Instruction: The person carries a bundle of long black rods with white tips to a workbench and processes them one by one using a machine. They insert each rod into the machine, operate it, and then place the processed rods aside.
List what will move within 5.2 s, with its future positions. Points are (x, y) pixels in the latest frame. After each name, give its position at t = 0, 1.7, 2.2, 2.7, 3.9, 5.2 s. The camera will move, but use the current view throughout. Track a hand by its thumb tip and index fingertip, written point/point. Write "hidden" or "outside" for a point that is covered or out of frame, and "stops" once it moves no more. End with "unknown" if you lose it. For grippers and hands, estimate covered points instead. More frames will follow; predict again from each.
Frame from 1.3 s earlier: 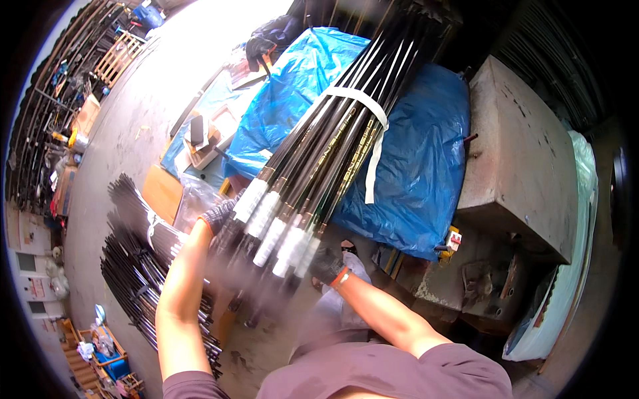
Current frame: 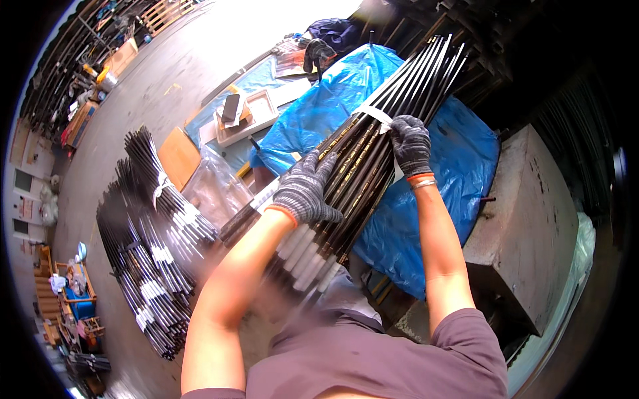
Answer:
bundle of black rods with white bands: (344, 175) (353, 189) (348, 187) stops
white cloth strap: (379, 116) hidden (168, 199) (212, 229) (268, 184) (262, 144)
left hand: (338, 213)/(331, 152) (262, 211)/(223, 177) (179, 283)/(183, 267) (171, 288)/(172, 286) (231, 160)/(227, 146) (271, 169)/(262, 151)

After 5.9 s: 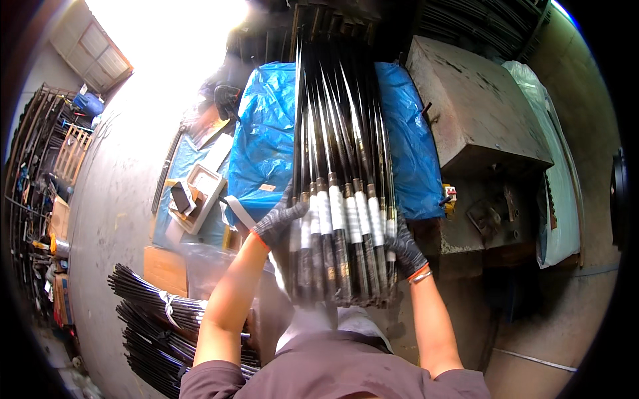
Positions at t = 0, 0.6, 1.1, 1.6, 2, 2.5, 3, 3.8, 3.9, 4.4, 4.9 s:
bundle of black rods with white bands: (339, 175) (339, 178) (346, 176) (344, 160) (369, 152) (374, 175) (365, 159) (332, 167) (332, 171) (333, 176) (325, 175)
left hand: (306, 206)/(304, 181) (292, 201)/(279, 187) (302, 205)/(278, 189) (234, 229)/(227, 212) (191, 204)/(177, 209) (184, 189)/(177, 193) (200, 202)/(181, 200) (276, 266)/(268, 241) (281, 265)/(265, 239) (282, 254)/(264, 223) (271, 228)/(265, 197)
right hand: (382, 235)/(388, 208) (398, 229)/(397, 212) (348, 228)/(361, 190) (350, 175)/(361, 151) (371, 181)/(384, 156) (381, 200)/(393, 173) (373, 191)/(384, 163) (371, 201)/(391, 167) (369, 208)/(389, 172) (343, 222)/(360, 189) (313, 233)/(341, 193)

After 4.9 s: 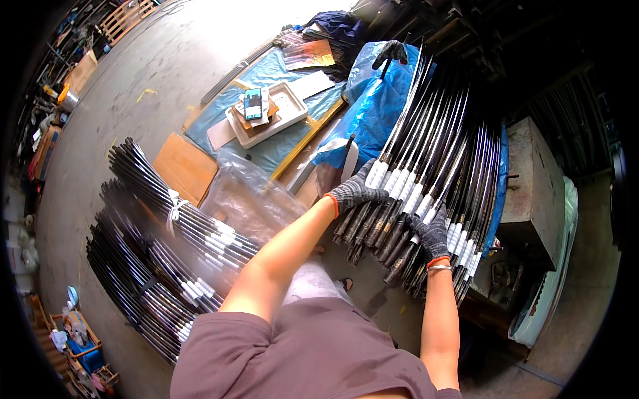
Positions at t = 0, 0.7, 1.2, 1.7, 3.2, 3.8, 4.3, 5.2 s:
bundle of black rods with white bands: (431, 175) (442, 189) (436, 178) (429, 174) (440, 176) stops
long black rod: hidden hidden hidden hidden (469, 334) (501, 292) (495, 303) (495, 302)
long black rod: hidden hidden hidden hidden (466, 332) (499, 291) (489, 305) (482, 303)
left hand: (389, 197)/(378, 162) (396, 191)/(412, 185) (388, 206)/(378, 165) (374, 202)/(362, 167) (491, 317)/(490, 316) (515, 254)/(514, 257) (511, 260)/(508, 263) (509, 268)/(503, 269)
right hand: (409, 218)/(442, 198) (408, 221)/(432, 208) (426, 227)/(441, 219) (452, 259)/(465, 250) (410, 387)/(416, 383) (473, 339)/(479, 334) (477, 341)/(473, 344) (491, 313)/(486, 315)

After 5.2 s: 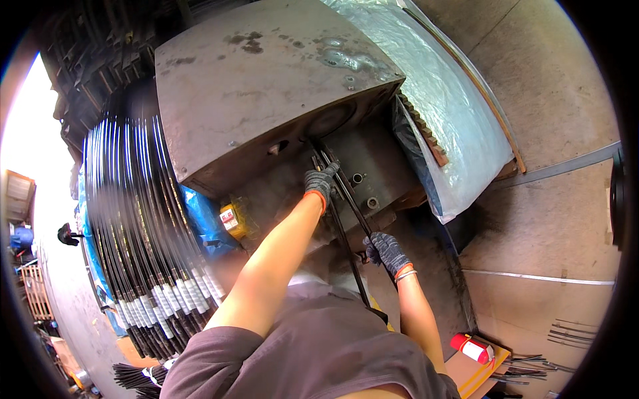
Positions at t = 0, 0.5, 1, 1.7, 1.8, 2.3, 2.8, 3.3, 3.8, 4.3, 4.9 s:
long black rod: (361, 219) (360, 219) (356, 217) (355, 217) (356, 216) (356, 216) (356, 214) (355, 215) (355, 213) (396, 221) (384, 206)
long black rod: (343, 239) (345, 235) (342, 236) (342, 235) (343, 235) (343, 235) (343, 235) (343, 234) (345, 236) (356, 225) (358, 217)
left hand: (336, 163)/(331, 173) (335, 162)/(328, 172) (334, 163)/(330, 172) (333, 162)/(330, 173) (333, 162)/(330, 173) (334, 161)/(329, 173) (335, 161)/(331, 172) (332, 161)/(331, 172) (332, 158)/(327, 170) (322, 150)/(319, 164) (337, 168)/(327, 174)
right hand: (372, 236)/(367, 244) (367, 235)/(364, 241) (364, 233)/(362, 237) (362, 228)/(362, 231) (362, 227)/(362, 230) (361, 224)/(360, 227) (361, 222)/(359, 226) (361, 221)/(361, 227) (360, 221)/(361, 225) (373, 251)/(370, 253) (366, 228)/(363, 230)

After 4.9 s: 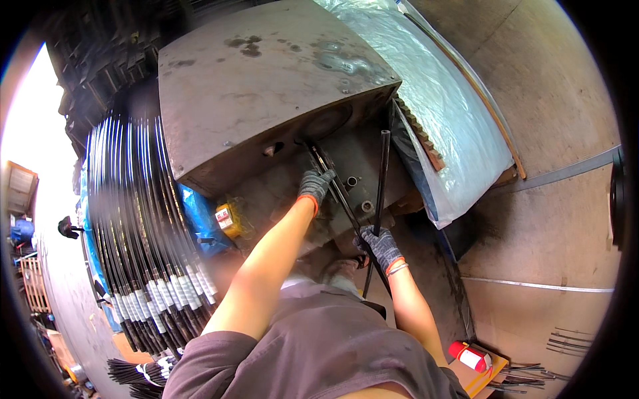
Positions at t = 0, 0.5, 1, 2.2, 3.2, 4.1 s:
long black rod: (379, 209) (375, 206) (374, 202) (369, 203) (372, 201) (350, 224)
long black rod: (353, 219) (351, 218) (350, 215) (350, 215) (349, 214) (335, 241)
left hand: (333, 170)/(324, 177) (334, 171)/(324, 176) (333, 171)/(322, 176) (328, 168)/(322, 175) (332, 170)/(323, 173) (317, 181)/(323, 185)
right hand: (361, 231)/(359, 233) (357, 230)/(358, 233) (356, 225)/(356, 229) (354, 220)/(354, 226) (354, 221)/(354, 224) (348, 248)/(350, 255)

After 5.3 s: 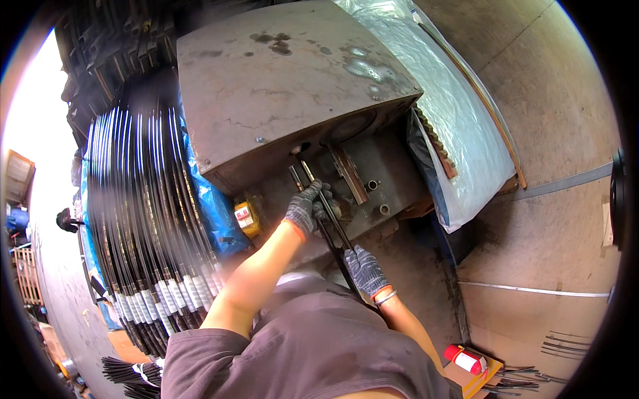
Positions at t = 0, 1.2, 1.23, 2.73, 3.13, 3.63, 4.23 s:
long black rod: (339, 229) (368, 238) (368, 237) (375, 215) (383, 218) (386, 216) (418, 261)
long black rod: (330, 242) (341, 235) (341, 234) (366, 229) (366, 224) (369, 222) (381, 223)
left hand: (317, 181)/(327, 186) (322, 166)/(328, 175) (322, 166)/(328, 175) (363, 167)/(368, 171) (361, 162)/(368, 168) (363, 159)/(369, 165) (363, 144)/(366, 154)
right hand: (349, 262)/(347, 251) (355, 271)/(351, 272) (355, 271)/(351, 272) (388, 259)/(384, 258) (393, 250)/(394, 258) (395, 249)/(401, 253) (403, 279)/(400, 286)

